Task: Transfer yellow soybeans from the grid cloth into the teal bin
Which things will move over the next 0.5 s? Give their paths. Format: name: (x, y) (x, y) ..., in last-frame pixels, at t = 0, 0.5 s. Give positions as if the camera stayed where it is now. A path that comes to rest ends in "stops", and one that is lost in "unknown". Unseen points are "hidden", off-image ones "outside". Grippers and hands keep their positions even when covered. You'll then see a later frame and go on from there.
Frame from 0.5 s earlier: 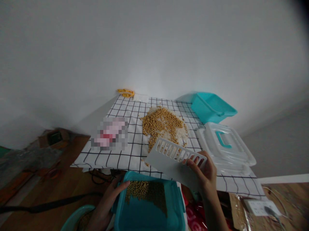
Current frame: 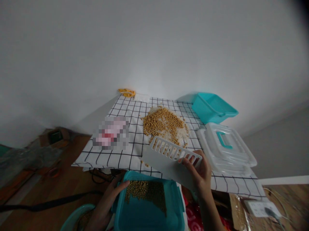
white slotted plastic scraper: (171, 161) (173, 167)

